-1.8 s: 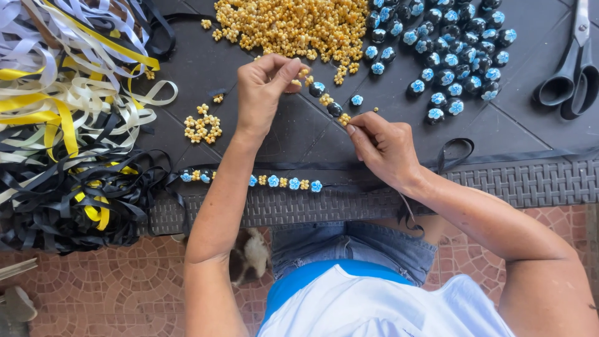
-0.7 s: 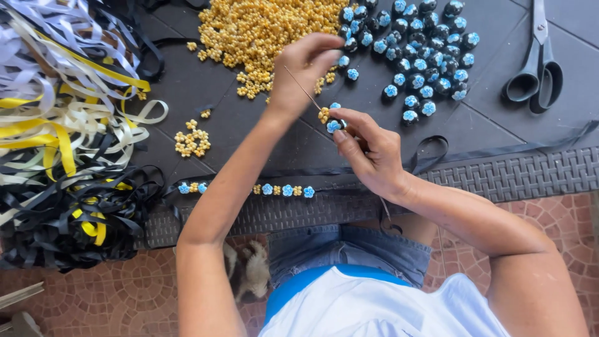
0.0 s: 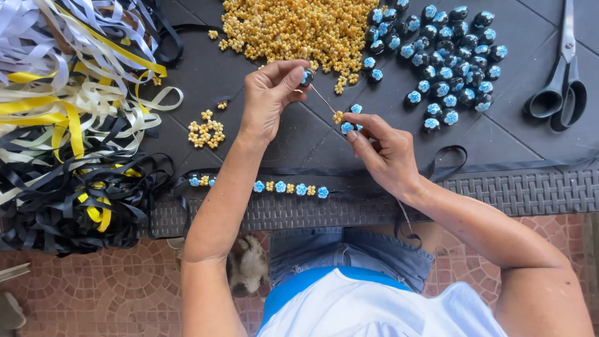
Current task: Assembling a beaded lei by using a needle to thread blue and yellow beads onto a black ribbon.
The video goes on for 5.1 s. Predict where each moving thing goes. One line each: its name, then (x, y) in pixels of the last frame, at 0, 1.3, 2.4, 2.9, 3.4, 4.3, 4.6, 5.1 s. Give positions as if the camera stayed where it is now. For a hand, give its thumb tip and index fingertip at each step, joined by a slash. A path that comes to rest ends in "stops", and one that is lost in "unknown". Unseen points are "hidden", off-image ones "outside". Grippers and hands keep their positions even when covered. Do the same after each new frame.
long metal needle: (328, 104) (337, 96) (333, 113) (357, 94) (322, 98) (322, 98) (325, 97) (357, 91)
black bead with blue flower: (306, 78) (339, 100) (329, 108) (353, 86) (329, 105) (329, 105) (330, 103) (354, 84)
yellow flower-shaped bead: (338, 116) (346, 110) (338, 117) (359, 97) (338, 114) (338, 113) (340, 112) (362, 96)
yellow flower-shaped bead: hidden hidden (318, 95) (347, 76) (322, 97) (322, 98) (324, 95) (348, 74)
yellow flower-shaped bead: hidden hidden hidden (330, 101) (298, 73) (301, 72) (308, 73) (345, 69)
left hand: (303, 71)/(304, 60) (290, 88)/(295, 86) (314, 85)/(310, 70) (331, 104)/(334, 100) (297, 77)/(303, 69) (303, 80)/(303, 70) (304, 80)/(307, 70) (323, 96)/(322, 97)
right hand: (350, 133)/(345, 118) (357, 127)/(354, 111) (350, 133)/(346, 117) (374, 117)/(370, 96) (353, 130)/(344, 113) (350, 132)/(345, 115) (351, 131)/(347, 114) (372, 116)/(369, 95)

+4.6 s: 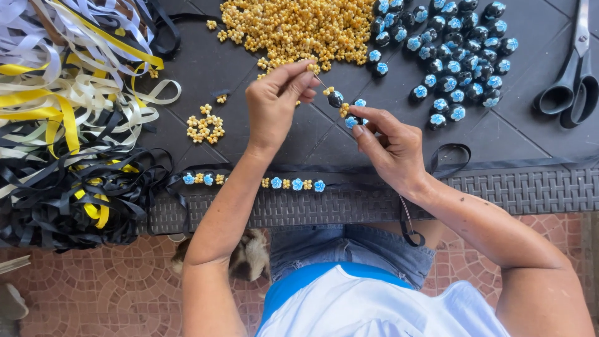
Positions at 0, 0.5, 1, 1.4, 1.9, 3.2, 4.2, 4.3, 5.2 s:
long metal needle: (329, 93) (364, 87) (497, 55) (463, 68) (346, 96) (325, 96) (341, 107) (338, 110) (337, 106)
black ribbon strung with beads: (276, 183) (276, 183) (276, 183) (276, 183) (276, 183) (276, 183) (276, 183) (276, 183) (266, 232)
black bead with blue flower: (335, 98) (360, 79) (354, 84) (349, 87) (343, 91) (331, 103) (336, 101) (334, 104) (338, 169)
black bead with blue flower: (366, 124) (366, 124) (366, 124) (368, 126) (297, 69) (290, 59) (317, 80) (315, 84) (337, 148)
yellow flower-shaped bead: (344, 109) (368, 92) (418, 66) (471, 38) (351, 104) (341, 113) (345, 111) (343, 114) hidden
yellow flower-shaped bead: (328, 91) (354, 68) (347, 74) (342, 79) (335, 84) (323, 95) (328, 92) (325, 97) hidden
yellow flower-shaped bead: (313, 67) (351, 64) (344, 70) (339, 75) (333, 80) (320, 91) (326, 89) (323, 93) hidden
left hand: (308, 74)/(311, 64) (327, 92)/(327, 92) (286, 87)/(318, 73) (367, 117)/(374, 115) (297, 68)/(301, 58) (284, 65)/(288, 46) (313, 79)/(310, 63) (307, 74)/(307, 74) (282, 92)/(297, 18)
right hand: (356, 128)/(353, 110) (378, 113)/(376, 91) (499, 68)/(508, 44) (475, 69)/(475, 48) (365, 123)/(362, 103) (355, 131)/(351, 113) (355, 130)/(353, 110) (352, 135)/(352, 112) (325, 119)/(328, 121)

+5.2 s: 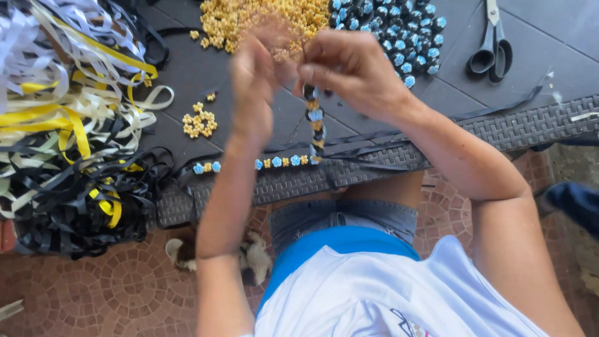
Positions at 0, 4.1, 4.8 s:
long metal needle: (306, 66) hidden (434, 85)
black ribbon strung with beads: (268, 164) (259, 161) (271, 146)
black bead with blue flower: (310, 92) (339, 109) (339, 109)
left hand: (266, 54)/(269, 13) (178, 144)/(179, 138) (268, 84)/(261, 83)
right hand: (299, 76)/(301, 79) (588, 124)/(555, 120) (430, 123)/(423, 138)

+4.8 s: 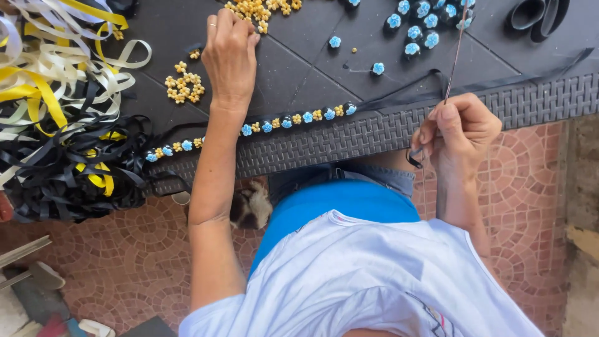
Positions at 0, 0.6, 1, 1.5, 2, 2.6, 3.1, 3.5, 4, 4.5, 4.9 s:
long metal needle: (456, 56) (315, 79) (305, 75) (315, 75) (326, 49) (307, 69) (321, 73) (316, 78) (362, 92) (439, 61) (396, 68)
black bead with blue flower: (394, 22) (394, 22) (394, 22) (394, 22) (394, 22) (394, 22) (394, 22) (394, 22) (394, 22) (371, 36) (352, 48)
yellow flower-shaped bead: hidden (276, 39) (263, 23) (297, 50) (330, 56) (312, 76) (325, 78) (320, 84) (365, 97) (437, 84) (403, 93)
yellow flower-shaped bead: hidden hidden hidden hidden hidden hidden (284, 51) (296, 47) (364, 90) (438, 78) (402, 87)
left hand: (257, 34)/(248, 34) (271, 31)/(273, 24) (266, 28)/(258, 21) (298, 52)/(281, 12) (263, 38)/(262, 10) (269, 30)/(265, 32) (284, 55)/(279, 48) (296, 48)/(293, 51) (360, 83)/(358, 76) (377, 21)/(398, 27) (358, 52)/(360, 39)
right hand: (442, 105)/(432, 119) (346, 116)/(339, 115) (342, 117)/(335, 115) (333, 97)/(324, 95) (344, 85)/(335, 82) (329, 100)/(322, 98) (343, 104)/(335, 103) (340, 108)/(332, 106) (371, 105)/(361, 100) (437, 100)/(433, 88) (406, 109)/(403, 98)

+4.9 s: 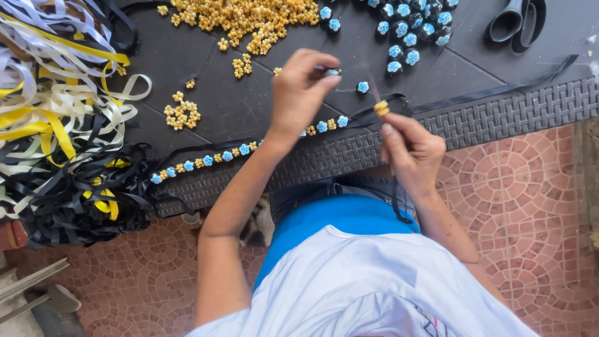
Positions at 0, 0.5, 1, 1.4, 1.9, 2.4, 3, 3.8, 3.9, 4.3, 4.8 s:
long metal needle: (374, 89) (323, 111) (323, 114) (313, 102) (307, 103) (300, 109) (294, 106) (302, 100) (304, 101) (316, 103) (371, 71)
black bead with blue flower: (332, 72) (303, 83) (305, 92) (326, 116) (319, 117) (313, 122) (311, 123) (317, 116) (318, 117) (326, 116) (378, 94)
yellow flower-shaped bead: (383, 111) (342, 134) (336, 130) (335, 129) (329, 127) (322, 132) (319, 134) (325, 128) (327, 128) (333, 128) (381, 111)
yellow flower-shaped bead: (381, 106) (338, 130) (333, 127) (331, 125) (326, 124) (319, 130) (317, 131) (323, 124) (325, 125) (331, 125) (380, 106)
yellow flower-shaped bead: hidden hidden hidden hidden hidden (279, 85) (300, 116) (310, 108) (311, 109) (320, 107) (375, 83)
yellow flower-shaped bead: hidden hidden hidden hidden hidden hidden hidden (277, 69) (286, 74) (306, 85) (373, 78)
left hand: (338, 75)/(339, 64) (297, 77)/(301, 68) (305, 91)/(286, 55) (278, 84)/(283, 80) (251, 65)/(247, 69) (280, 81)/(280, 80) (298, 110)/(298, 105) (275, 65)/(278, 61) (282, 70)/(285, 66) (306, 82)/(298, 67) (336, 17)/(337, 13)
right hand: (387, 127)/(384, 116) (351, 144)/(340, 138) (346, 141)/(340, 135) (341, 136)/(336, 134) (334, 137)/(330, 134) (331, 140)/(321, 137) (327, 141)/(318, 139) (331, 137)/(327, 135) (332, 137)/(328, 135) (339, 136)/(333, 135) (383, 120)/(379, 115)

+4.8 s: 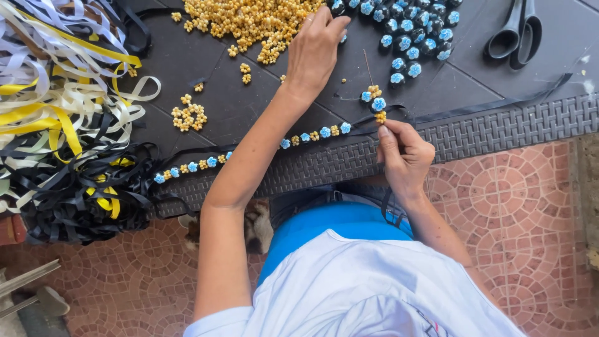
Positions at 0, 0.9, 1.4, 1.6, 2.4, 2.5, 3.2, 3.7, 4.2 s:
long metal needle: (372, 82) (330, 104) (325, 105) (329, 104) (305, 114) (305, 121) (313, 106) (313, 109) (368, 99)
black bead with blue flower: (378, 104) (341, 123) (340, 129) (338, 124) (319, 129) (320, 136) (328, 128) (328, 132) (375, 129)
black bead with blue flower: (343, 36) (312, 76) (325, 107) (327, 102) (302, 112) (299, 116) (314, 109) (314, 113) (368, 104)
yellow flower-shaped bead: (381, 120) (348, 135) (346, 140) (344, 137) (327, 139) (328, 146) (335, 139) (336, 142) (376, 143)
yellow flower-shaped bead: (380, 115) (346, 131) (344, 137) (343, 133) (325, 136) (326, 143) (333, 136) (334, 139) (376, 140)
yellow flower-shaped bead: (375, 94) (336, 113) (334, 121) (334, 116) (312, 122) (310, 126) (323, 120) (323, 123) (372, 119)
yellow flower-shaped bead: (373, 89) (334, 110) (331, 116) (332, 112) (309, 118) (307, 123) (321, 116) (320, 120) (370, 114)
yellow flower-shaped bead: hidden hidden hidden hidden (286, 92) (292, 105) (309, 101) (309, 104) (366, 95)
yellow flower-shaped bead: hidden hidden hidden hidden hidden hidden (279, 66) (294, 82) (365, 89)
left hand: (339, 31)/(341, 27) (312, 71)/(321, 68) (293, 82)/(298, 78) (257, 64)/(252, 53) (288, 90)/(284, 89) (290, 101)/(283, 98) (279, 67)/(278, 62) (295, 84)/(295, 79) (363, 80)/(375, 69)
right hand: (383, 129)/(379, 124) (353, 143)/(348, 140) (350, 144)/(344, 145) (349, 144)/(343, 142) (335, 148)/(329, 147) (335, 151)/(329, 153) (340, 144)/(337, 149) (340, 148)/(335, 151) (377, 150)/(373, 147)

